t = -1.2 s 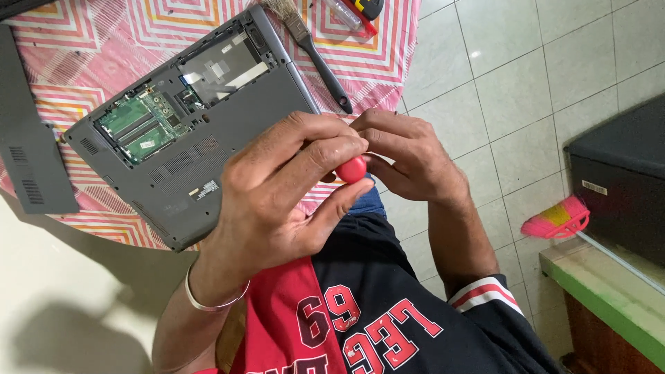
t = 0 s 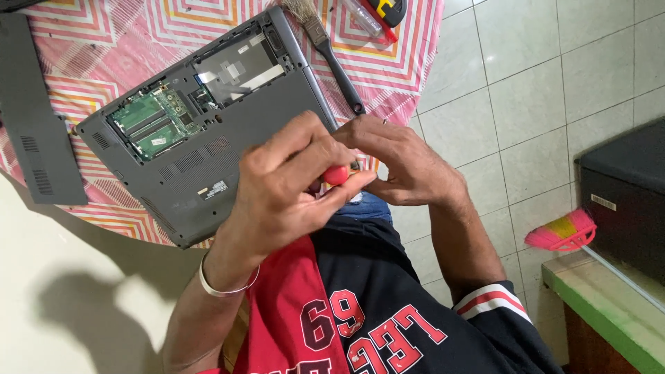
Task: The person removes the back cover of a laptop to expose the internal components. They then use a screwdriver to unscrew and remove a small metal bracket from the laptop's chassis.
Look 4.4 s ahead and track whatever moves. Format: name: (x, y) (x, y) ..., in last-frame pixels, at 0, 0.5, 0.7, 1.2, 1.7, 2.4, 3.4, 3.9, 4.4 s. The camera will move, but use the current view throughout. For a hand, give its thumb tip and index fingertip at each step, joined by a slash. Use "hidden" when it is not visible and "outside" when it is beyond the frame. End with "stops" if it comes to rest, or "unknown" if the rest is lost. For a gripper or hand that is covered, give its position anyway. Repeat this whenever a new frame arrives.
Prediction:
screwdriver with red and yellow handle: (339, 173) (385, 143) (393, 138) (392, 123) (343, 118) (335, 113) (325, 89) (316, 81) (295, 87)
gray laptop with exposed circuit board: (208, 129) (208, 129) (208, 129) (208, 129) (221, 142) (211, 150) (216, 144) (226, 141) (220, 145)
left hand: (376, 168)/(344, 160) (306, 163)/(296, 146) (225, 159)/(224, 161) (123, 223)/(122, 215) (189, 255)/(165, 237) (186, 261)/(158, 259) (184, 230)/(158, 234) (178, 217)/(173, 218) (178, 213)/(157, 218)
right hand: (355, 174)/(335, 155) (361, 145)/(359, 143) (369, 148)/(357, 124) (377, 147)/(374, 133) (356, 151)/(351, 137) (347, 141)/(347, 131) (325, 113)/(338, 112) (301, 107)/(323, 74) (288, 110)/(299, 92)

